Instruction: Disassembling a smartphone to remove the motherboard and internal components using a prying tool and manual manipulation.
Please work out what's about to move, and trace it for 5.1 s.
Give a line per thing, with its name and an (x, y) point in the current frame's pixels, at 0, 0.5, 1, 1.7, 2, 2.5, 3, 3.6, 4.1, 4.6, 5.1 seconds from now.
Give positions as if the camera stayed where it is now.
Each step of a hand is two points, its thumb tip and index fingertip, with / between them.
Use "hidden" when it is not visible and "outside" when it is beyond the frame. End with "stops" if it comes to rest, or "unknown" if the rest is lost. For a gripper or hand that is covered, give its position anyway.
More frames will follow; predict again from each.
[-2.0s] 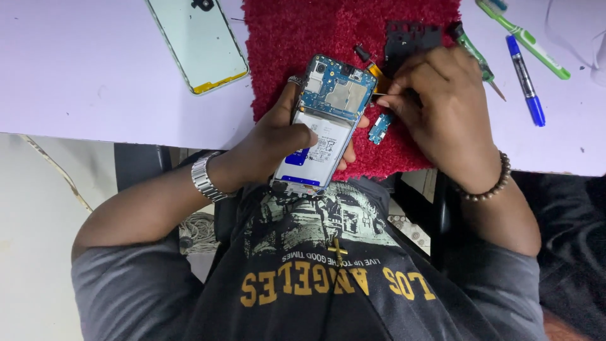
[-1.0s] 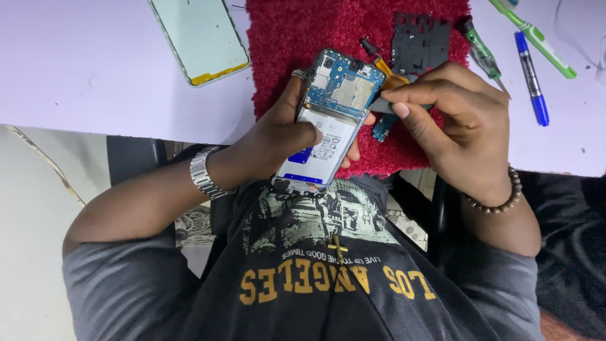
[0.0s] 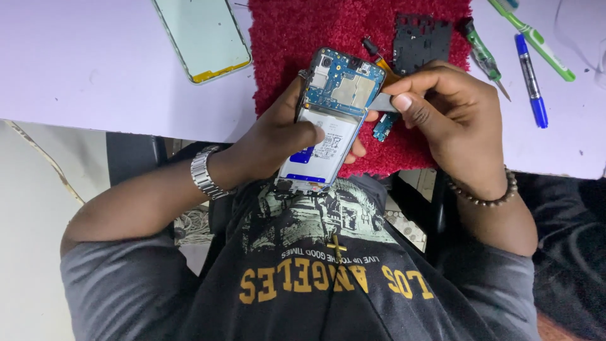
blue motherboard: (345, 84) (343, 97) (342, 96) (343, 97) (340, 94) (341, 97) (345, 98) (343, 96) (345, 98) (342, 97) (336, 89)
flat metal prying blade: (383, 102) (384, 114) (382, 111) (382, 119) (396, 99) (394, 88) (400, 80) (396, 80) (396, 84) (396, 82) (389, 79)
left hand: (326, 132)/(345, 90) (344, 120)/(350, 103) (342, 118)/(349, 97) (342, 120)/(351, 105) (342, 118)/(360, 95) (347, 132)/(359, 99) (350, 132)/(354, 98) (351, 130)/(358, 98) (353, 132)/(356, 98) (352, 132)/(351, 94) (350, 121)/(355, 87)
right hand: (395, 97)/(391, 93) (397, 106)/(392, 102) (396, 110)/(392, 102) (397, 113)/(388, 108) (413, 101)/(412, 92) (414, 91)/(413, 83) (432, 66)/(414, 72) (425, 70)/(402, 73) (433, 69)/(404, 76) (411, 63)/(398, 66) (406, 73)/(401, 68)

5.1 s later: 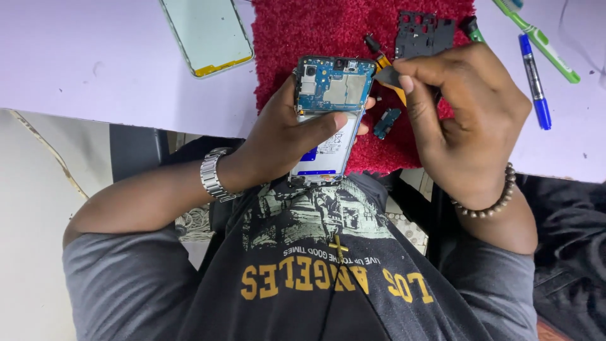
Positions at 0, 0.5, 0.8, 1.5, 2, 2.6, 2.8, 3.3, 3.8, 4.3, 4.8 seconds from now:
blue motherboard: (335, 85) (335, 85) (335, 87) (334, 90) (339, 92) (334, 88) (335, 88) (403, 44) (417, 37) (486, 20) (490, 29)
flat metal prying blade: (387, 76) (386, 74) (384, 76) (382, 70) (416, 45) hidden hidden hidden hidden (395, 78) (395, 78)
left hand: (348, 117)/(354, 84) (345, 118)/(352, 86) (345, 119)/(349, 85) (339, 117)/(343, 78) (337, 118)/(334, 78) (338, 113)/(337, 75) (339, 110)/(340, 74) (347, 126)/(349, 84) (350, 127)/(350, 86) (347, 123)/(340, 81) (349, 122)/(348, 79)
right hand: (405, 70)/(400, 65) (407, 67)/(400, 66) (404, 70)/(396, 69) (398, 57)/(393, 56) (430, 41)/(427, 41) (351, 127)/(364, 86) (354, 111)/(366, 96) (438, 41)/(430, 57) (450, 42)/(437, 60) (464, 33)/(458, 43) (461, 30)/(462, 14)

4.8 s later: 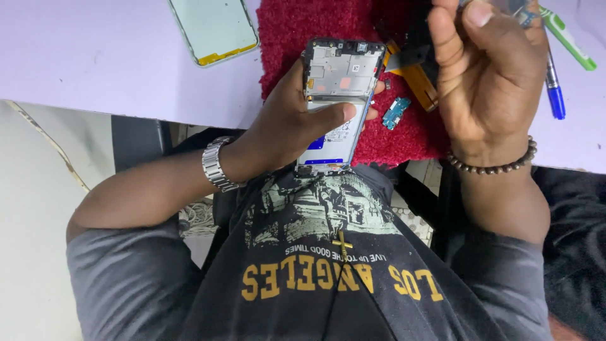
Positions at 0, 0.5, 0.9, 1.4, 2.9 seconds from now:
blue motherboard: (507, 8) (492, 4) outside (465, 49) (475, 83)
right hand: (475, 9)/outside (484, 20)/outside (569, 3)/outside (558, 29)/outside (585, 50)/(429, 35)

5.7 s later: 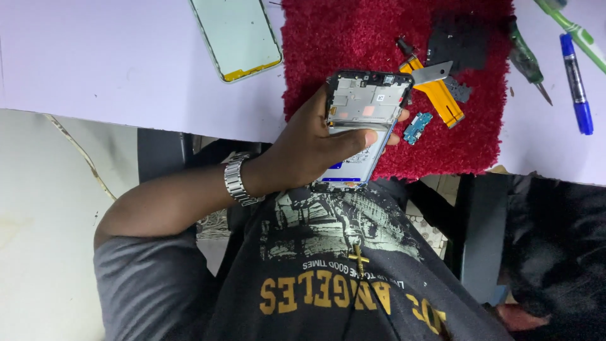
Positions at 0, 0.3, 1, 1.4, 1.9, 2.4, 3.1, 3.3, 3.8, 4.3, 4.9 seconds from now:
opened smartphone frame with battery: (360, 130) (361, 134) (356, 132) (353, 133) (358, 133) (354, 129) (338, 90) (351, 86) (350, 88) (339, 83) (334, 78)
left hand: (373, 137)/(378, 96) (381, 143)/(390, 101) (374, 140)/(387, 101) (367, 140)/(362, 101) (367, 139)/(364, 99) (370, 136)/(378, 95) (352, 102)/(352, 41) (357, 83)/(340, 34) (381, 143)/(401, 73) (365, 129)/(380, 84) (354, 107)/(385, 61)

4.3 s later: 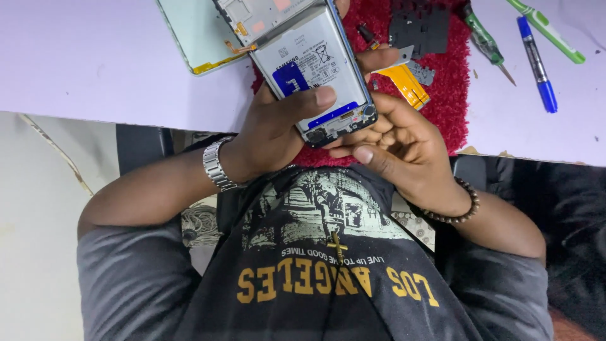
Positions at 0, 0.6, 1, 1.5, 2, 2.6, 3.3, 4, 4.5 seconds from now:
opened smartphone frame with battery: (303, 57) (294, 47) (277, 35) (276, 41) (277, 46) (282, 49) (291, 55) (291, 55) (297, 56)
flat metal prying blade: (400, 57) (400, 57) (400, 57) (400, 57) (381, 64) (373, 100) (338, 113) stops
left hand: (330, 99)/(344, 56) (314, 73)/(342, 29) (305, 82)/(300, 21) (314, 79)/(314, 38) (311, 75)/(308, 10) (308, 68)/(326, 13) (316, 79)/(325, 31) (314, 79)/(318, 31) (332, 100)/(317, 60)
right hand: (356, 148)/(351, 98) (372, 154)/(353, 108) (333, 180)/(320, 146) (490, 34)/(489, 29) (384, 70)/(399, 57) (378, 103)/(396, 99) (346, 120)/(352, 113) stops

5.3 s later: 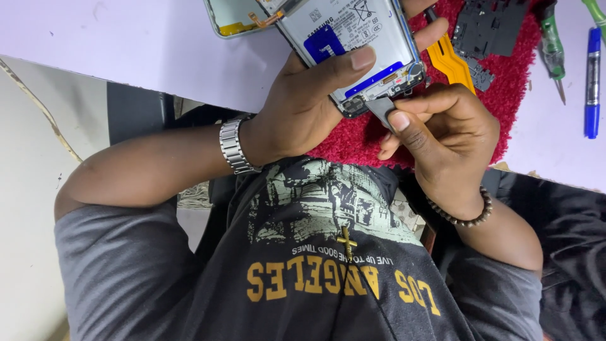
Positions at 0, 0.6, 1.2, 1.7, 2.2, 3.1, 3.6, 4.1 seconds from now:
opened smartphone frame with battery: (345, 30) (343, 33) (343, 30) (345, 35) (342, 32) (506, 132) (503, 290) (480, 269)
flat metal prying blade: (381, 109) (382, 111) (380, 108) (400, 105) (376, 132) outside (570, 77) (528, 65)
left hand: (366, 62)/(386, 7) (367, 67)/(383, 17) (365, 64)/(380, 5) (367, 69)/(374, 16) (366, 68)/(367, 15) (499, 183)/(549, 140) (488, 322)/(509, 324) (481, 307)/(498, 316)
right hand: (394, 115)/(400, 110) (391, 118)/(398, 116) (392, 114)/(400, 113) (425, 110)/(433, 106) (410, 133)/(401, 137) outside (558, 61)/(542, 63) (514, 56)/(504, 59)

